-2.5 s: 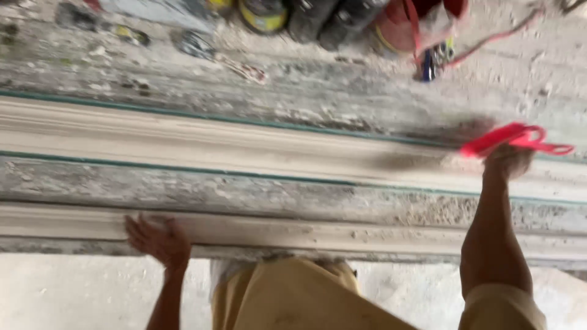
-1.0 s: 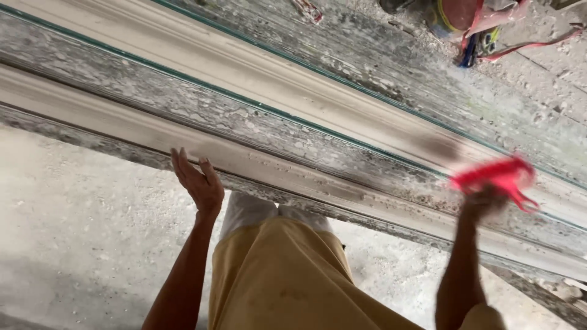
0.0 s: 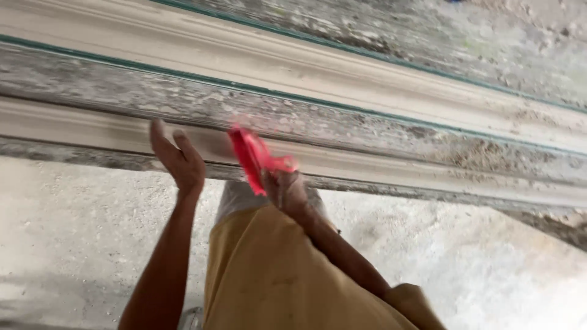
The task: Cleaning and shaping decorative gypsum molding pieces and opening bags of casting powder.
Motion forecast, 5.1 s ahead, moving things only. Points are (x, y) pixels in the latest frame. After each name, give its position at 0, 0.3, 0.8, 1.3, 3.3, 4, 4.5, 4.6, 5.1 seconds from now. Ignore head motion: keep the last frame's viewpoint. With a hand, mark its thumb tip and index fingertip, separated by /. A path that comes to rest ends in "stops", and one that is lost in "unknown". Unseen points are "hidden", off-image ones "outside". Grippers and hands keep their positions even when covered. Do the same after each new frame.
red dustpan with brush: (257, 160) (442, 201) (434, 206) (386, 173) (430, 123) (452, 77) outside (568, 74) outside
left hand: (179, 133)/(160, 121) (218, 123)/(203, 111) (284, 132)/(275, 116) (368, 154)/(337, 141) (415, 158)/(383, 149) (434, 161)/(398, 150) (435, 165)/(401, 149) (430, 165)/(399, 149) (435, 163)/(400, 158)
right hand: (282, 179)/(277, 170) (439, 211)/(438, 213) (442, 221)/(434, 215) (393, 190)/(395, 192) (447, 142)/(447, 138) (465, 87)/(468, 86) outside (574, 88)/(580, 85) outside

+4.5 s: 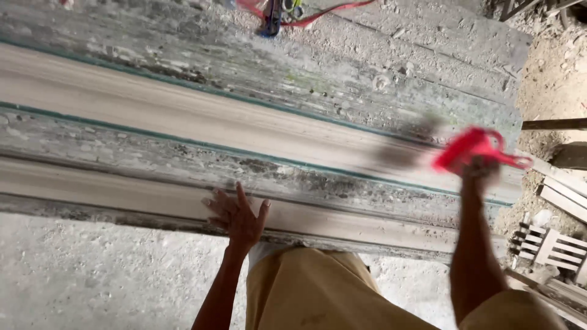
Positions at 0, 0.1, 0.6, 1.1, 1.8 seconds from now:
red dustpan with brush: (475, 151) (407, 109) (468, 134) (466, 121) (514, 168)
left hand: (268, 198)/(236, 180) (267, 199)/(237, 180) (274, 197)/(236, 190) (344, 191)/(302, 187) (346, 197)/(307, 187)
right hand: (479, 158)/(484, 157) (415, 122)/(420, 119) (470, 138)/(471, 136) (476, 134)/(478, 135) (522, 173)/(519, 173)

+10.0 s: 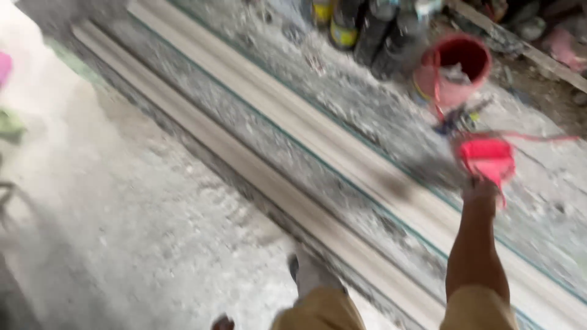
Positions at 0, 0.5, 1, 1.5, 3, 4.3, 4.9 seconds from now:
red dustpan with brush: (487, 160) (479, 150) stops
metal putty scraper: (304, 50) (304, 50) (350, 157) outside outside outside outside
right hand: (471, 171)/(479, 175) (308, 60)/(320, 39) (346, 186)/(336, 175) outside outside outside outside

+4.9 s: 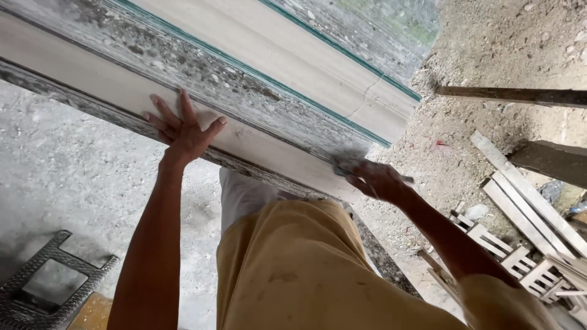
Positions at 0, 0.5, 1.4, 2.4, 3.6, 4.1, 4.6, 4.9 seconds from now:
metal putty scraper: (362, 171) (326, 154) (329, 150) (373, 275) (162, 30) outside outside hidden
left hand: (226, 115)/(181, 87) (226, 118)/(183, 91) (227, 117)/(185, 90) (416, 182)/(411, 186) (116, 235)/(114, 234) unknown
right hand: (346, 176)/(346, 171) (322, 153)/(328, 160) (316, 144)/(325, 154) (377, 260)/(366, 262) (171, 49)/(175, 31) outside outside outside

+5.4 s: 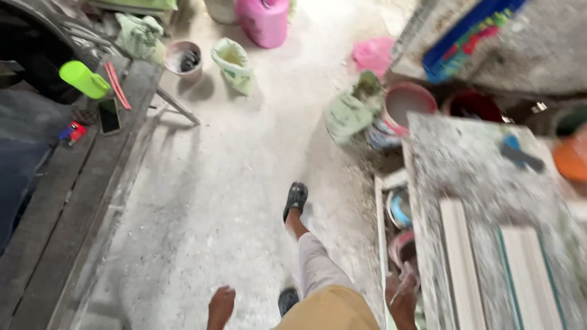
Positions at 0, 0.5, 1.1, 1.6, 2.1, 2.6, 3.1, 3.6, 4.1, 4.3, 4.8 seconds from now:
left hand: (234, 289)/(229, 288) (216, 178)/(212, 183) (177, 58)/(177, 67) (176, 40)/(183, 43) outside (195, 46)/(193, 57) outside/(197, 3) (207, 24)/(203, 36) (174, 8)/(170, 15) outside outside
right hand: (389, 277)/(408, 263) (314, 85)/(316, 79) (292, 25)/(294, 32) outside outside outside/(289, 5) outside outside/(305, 1) outside outside outside

